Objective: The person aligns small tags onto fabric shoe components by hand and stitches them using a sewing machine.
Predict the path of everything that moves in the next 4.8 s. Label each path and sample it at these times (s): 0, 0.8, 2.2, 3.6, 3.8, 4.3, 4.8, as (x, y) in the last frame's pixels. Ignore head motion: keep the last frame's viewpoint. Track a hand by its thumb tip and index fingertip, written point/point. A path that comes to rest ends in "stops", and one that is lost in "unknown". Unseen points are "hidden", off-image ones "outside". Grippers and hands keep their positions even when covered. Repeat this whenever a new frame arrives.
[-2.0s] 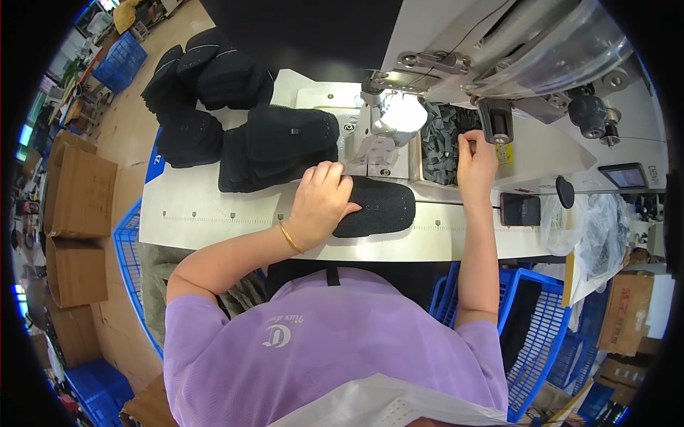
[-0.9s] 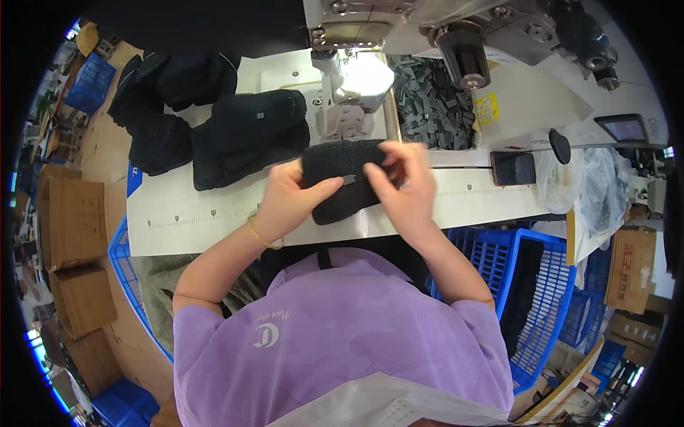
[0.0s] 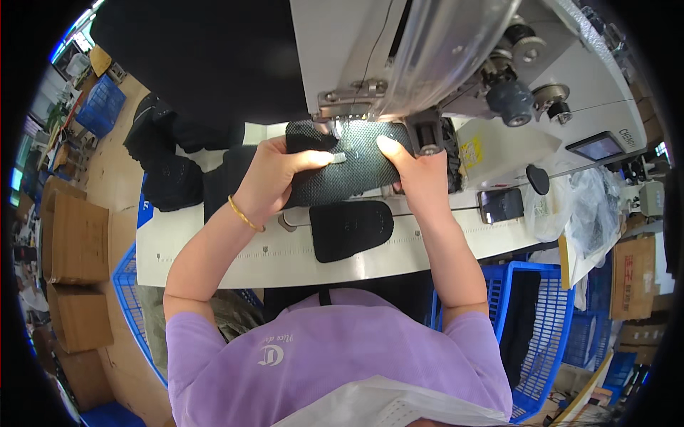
black mesh shoe tongue: (344, 163) (340, 150) (337, 153) (337, 150) (334, 183) (275, 176) (311, 198)
small gray tag: (338, 158) hidden hidden hidden (334, 180) (277, 170) (309, 199)
left hand: (326, 155)/(329, 144) (322, 134)/(326, 126) (326, 143)/(326, 132) (316, 133)/(321, 126) (323, 176)/(323, 158) (264, 167)/(255, 153) (297, 194)/(292, 172)
right hand: (385, 140)/(380, 135) (387, 122)/(381, 122) (380, 138)/(375, 129) (380, 132)/(377, 118) (375, 171)/(379, 145) (421, 155)/(426, 147) (355, 205)/(350, 196)

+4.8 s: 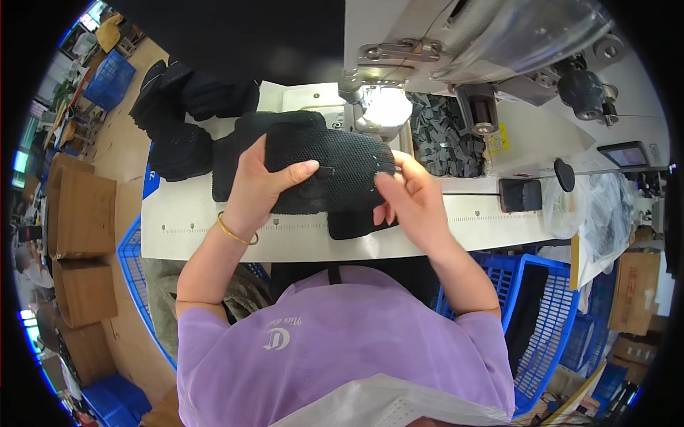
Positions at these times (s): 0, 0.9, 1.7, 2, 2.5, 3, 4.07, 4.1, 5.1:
black mesh shoe tongue: (328, 170) (364, 122) (365, 122) (361, 120) (303, 114) (277, 141) stops
black mesh shoe tongue: (358, 221) (358, 221) (358, 221) (358, 221) (358, 221) (358, 221) (358, 221) (358, 221) (362, 198)
small gray tag: (326, 171) hidden hidden hidden hidden (281, 140) stops
left hand: (315, 164)/(310, 141) (351, 107)/(349, 101) (347, 105)/(348, 100) (323, 88)/(338, 92) (284, 105)/(279, 88) (350, 208)/(336, 178) (339, 187)/(334, 175) (338, 185)/(333, 176) (346, 198)/(342, 175)
right hand: (377, 180)/(371, 171) (400, 112)/(404, 95) (402, 115)/(406, 96) (406, 108)/(406, 92) (462, 115)/(460, 113) (442, 134)/(447, 130) (369, 201)/(366, 199) (369, 201)/(366, 199) (393, 188)/(395, 177)

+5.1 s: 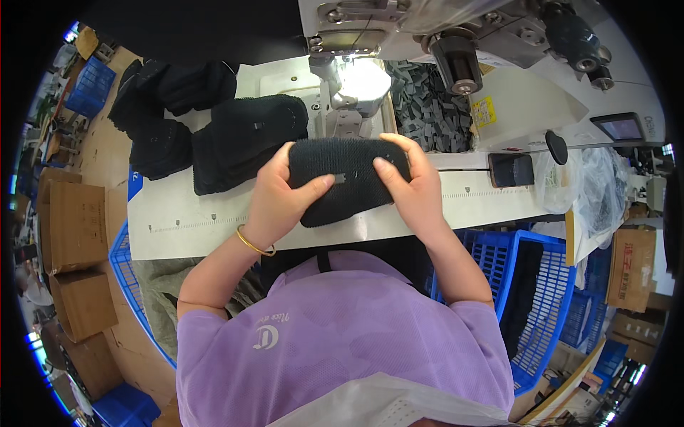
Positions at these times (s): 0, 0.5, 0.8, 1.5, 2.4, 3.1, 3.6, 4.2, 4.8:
black mesh shoe tongue: (345, 178) (348, 182) (348, 185) (345, 188) (344, 184) (346, 135) (344, 101) (344, 100) (350, 123)
small gray tag: (339, 178) (347, 183) (351, 185) (349, 183) (338, 183) (337, 132) hidden hidden (339, 122)
left hand: (328, 180)/(323, 156) (333, 197)/(322, 165) (333, 195)/(323, 166) (329, 188)/(317, 173) (326, 186)/(329, 174) (327, 134)/(330, 120) (327, 90)/(325, 84) (308, 83)/(316, 80) (335, 128)/(340, 110)
right hand: (377, 167)/(379, 155) (350, 195)/(353, 190) (356, 183)/(359, 181) (356, 179)/(358, 177) (375, 172)/(378, 154) (390, 117)/(388, 104) (393, 74)/(390, 72) (398, 71)/(391, 71) (382, 116)/(382, 107)

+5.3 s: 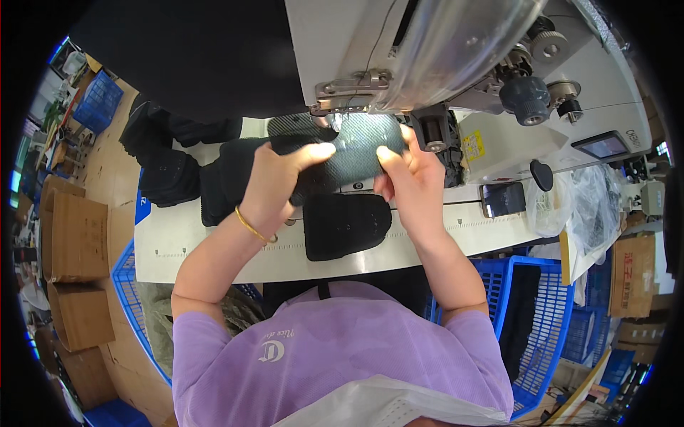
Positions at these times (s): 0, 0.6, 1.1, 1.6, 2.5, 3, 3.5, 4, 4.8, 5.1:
black mesh shoe tongue: (338, 153) (344, 142) (340, 144) (307, 136) (238, 156) stops
black mesh shoe tongue: (346, 225) (346, 225) (346, 225) (346, 225) (343, 226) (331, 223) (343, 190) (344, 145) (345, 145) (344, 150)
small gray tag: (337, 147) hidden hidden hidden (264, 155) stops
small gray tag: hidden hidden hidden hidden (345, 226) (336, 222) (337, 189) hidden hidden hidden
left hand: (327, 148)/(327, 134) (323, 132)/(323, 125) (304, 119)/(318, 118) (278, 120)/(277, 116) (328, 210)/(317, 186) (325, 223)/(326, 215) (325, 189)/(329, 180) (327, 132)/(328, 123) (305, 127)/(317, 123) (325, 140)/(329, 130)
right hand: (381, 154)/(379, 134) (383, 142)/(380, 119) (382, 133)/(375, 114) (426, 150)/(425, 149) (350, 223)/(345, 221) (375, 191)/(388, 168) (384, 179)/(383, 174) (391, 120)/(386, 124) (394, 115)/(387, 118) (387, 126)/(383, 119)

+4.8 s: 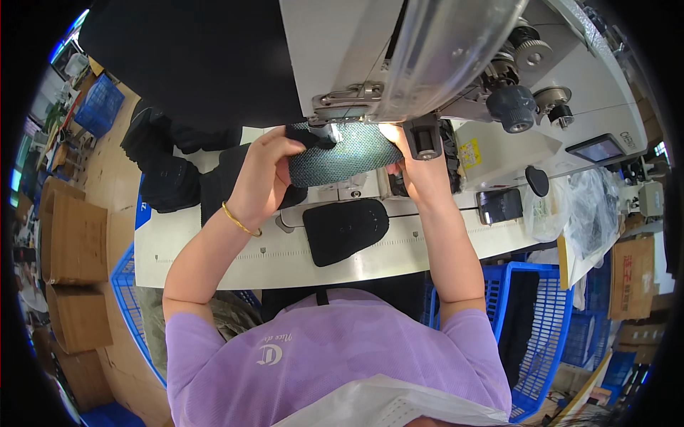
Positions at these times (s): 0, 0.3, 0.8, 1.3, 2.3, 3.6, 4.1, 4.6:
black mesh shoe tongue: (342, 154) (342, 159) (344, 180) (338, 154) (338, 151) (237, 167) stops
small gray tag: hidden hidden (346, 176) hidden hidden (256, 167) stops
left hand: (304, 137)/(315, 133) (323, 149)/(327, 140) (337, 178)/(337, 166) (322, 139)/(325, 136) (285, 113)/(296, 118) (315, 211)/(315, 202) (316, 220)/(314, 213) (333, 236)/(334, 231)
right hand: (390, 125)/(384, 127) (384, 135)/(380, 128) (375, 168)/(373, 156) (375, 134)/(376, 136) (425, 127)/(422, 127) (348, 235)/(345, 232) stops

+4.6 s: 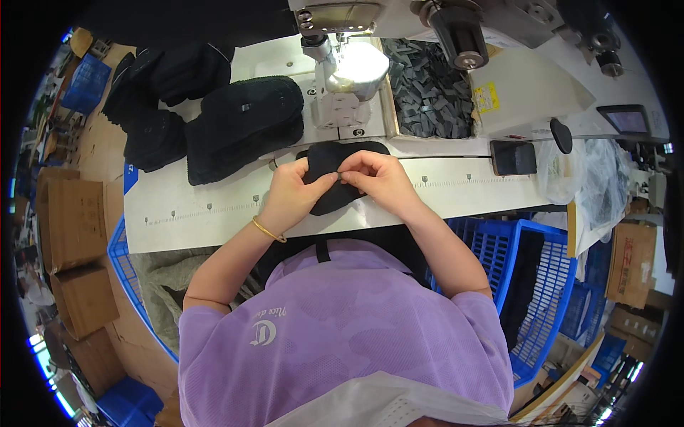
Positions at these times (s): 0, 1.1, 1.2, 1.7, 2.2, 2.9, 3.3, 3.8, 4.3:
black mesh shoe tongue: (341, 176) (340, 75) (343, 70) (344, 68) (343, 70) (337, 104) (333, 70) stops
small gray tag: (340, 175) (331, 74) hidden hidden hidden (343, 110) hidden hidden hidden
left hand: (334, 179)/(334, 173) (316, 73)/(320, 61) (318, 71)/(321, 62) (317, 62)/(319, 61) (309, 73)/(316, 61) (331, 111)/(334, 99) (321, 71)/(321, 60) (320, 69)/(319, 62) (312, 61)/(316, 57)
right hand: (346, 176)/(343, 172) (387, 68)/(384, 57) (385, 61)/(382, 55) (387, 56)/(383, 55) (385, 52)/(387, 53) (379, 104)/(375, 91) (377, 76)/(375, 64) (373, 74)/(374, 62) (371, 63)/(381, 55)

